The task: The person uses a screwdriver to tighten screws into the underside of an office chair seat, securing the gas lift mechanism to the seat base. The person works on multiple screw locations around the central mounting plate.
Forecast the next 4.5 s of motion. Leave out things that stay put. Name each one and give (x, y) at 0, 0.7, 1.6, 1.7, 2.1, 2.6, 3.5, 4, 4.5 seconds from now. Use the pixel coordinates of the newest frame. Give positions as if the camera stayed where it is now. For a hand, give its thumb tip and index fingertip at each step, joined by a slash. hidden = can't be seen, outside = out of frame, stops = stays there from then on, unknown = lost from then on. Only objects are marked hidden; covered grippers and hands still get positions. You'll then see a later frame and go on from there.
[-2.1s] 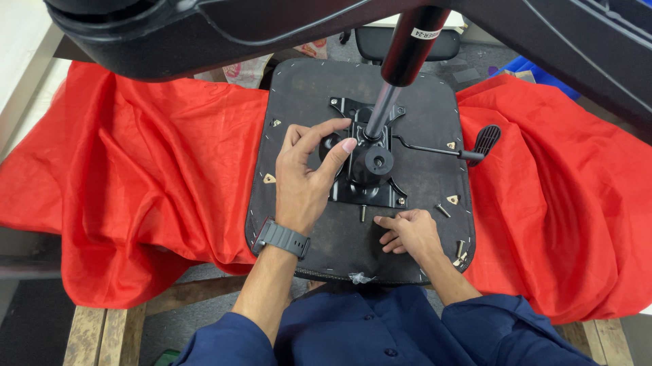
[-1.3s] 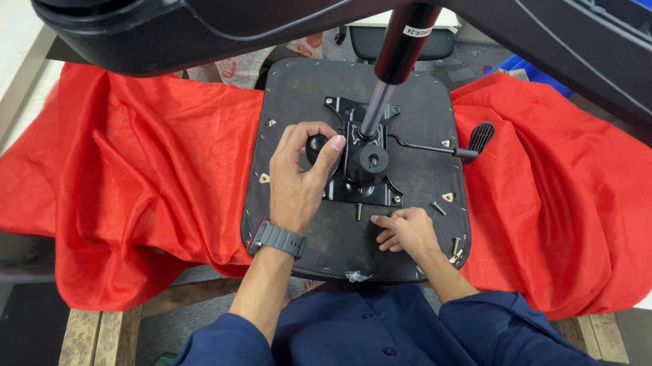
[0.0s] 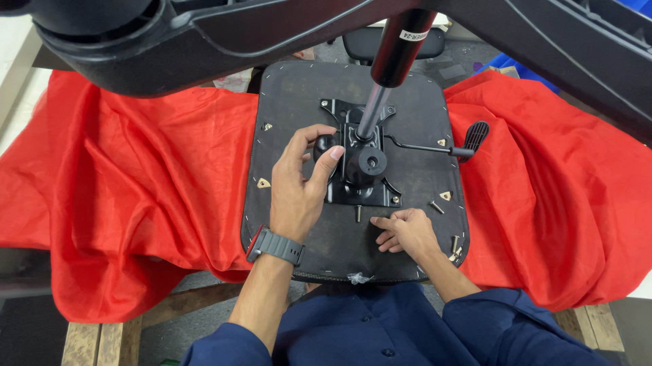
stubby black-handled screwdriver: (323, 148) (314, 151) (329, 163) (331, 165) (328, 166) (319, 162) (320, 160) (307, 157) (314, 158)
left hand: (338, 149)/(331, 133) (315, 144)/(320, 126) (324, 155)/(340, 141) (334, 159)/(346, 144) (350, 167)/(344, 145) (340, 159)/(333, 142) (342, 158)/(333, 142) (323, 153)/(317, 132) (315, 147)/(323, 132)

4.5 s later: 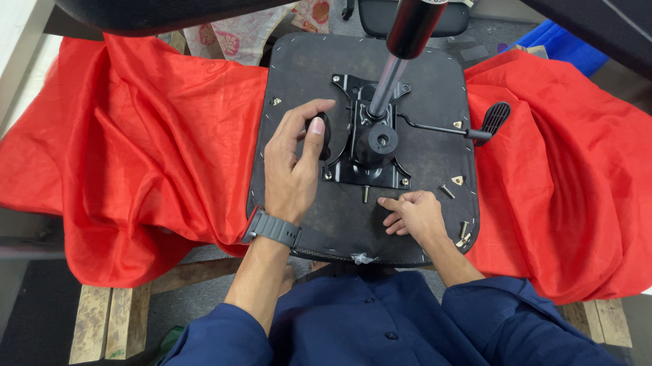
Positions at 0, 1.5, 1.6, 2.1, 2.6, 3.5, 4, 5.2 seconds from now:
stubby black-handled screwdriver: (319, 132) (342, 136) (341, 136) (331, 135) (325, 132) (318, 128) (326, 128) (319, 127)
left hand: (320, 120)/(330, 105) (350, 128)/(359, 110) (342, 127)/(356, 112) (357, 136)/(346, 117) (334, 123)/(341, 110) (331, 122)/(333, 105) (347, 132)/(340, 108) (339, 125)/(327, 99)

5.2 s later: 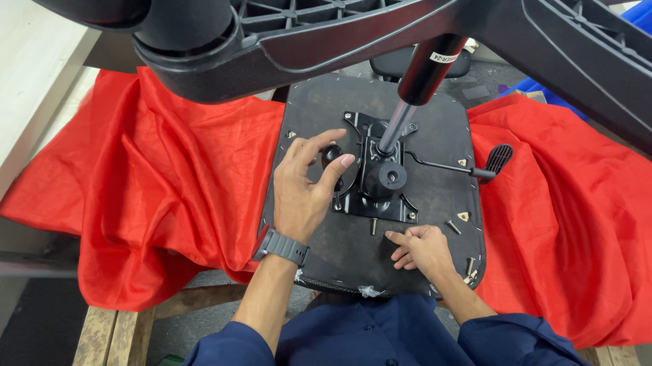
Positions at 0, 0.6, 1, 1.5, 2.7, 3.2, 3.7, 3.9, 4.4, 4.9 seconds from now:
stubby black-handled screwdriver: (332, 161) (331, 164) (339, 161) (335, 167) (337, 164) (331, 162) (337, 161) (339, 162) (340, 167) (351, 172)
left hand: (352, 160)/(341, 135) (351, 156)/(347, 144) (356, 161)/(348, 135) (359, 162)/(354, 146) (356, 166)/(347, 137) (342, 158)/(346, 141) (351, 160)/(352, 141) (340, 156)/(349, 132) (365, 166)/(357, 146) (379, 176)/(370, 150)

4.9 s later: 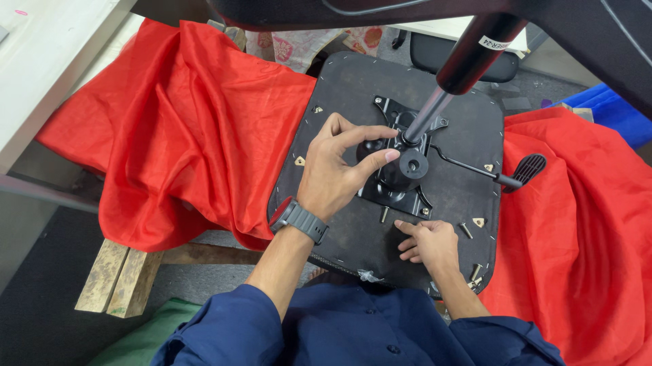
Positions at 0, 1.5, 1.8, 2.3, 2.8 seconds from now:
stubby black-handled screwdriver: (368, 151) (366, 140) (362, 140) (351, 143) (358, 142)
left hand: (396, 159)/(390, 131) (391, 140)/(382, 114) (375, 127)/(386, 114) (373, 128)/(382, 119) (386, 138)/(378, 126)

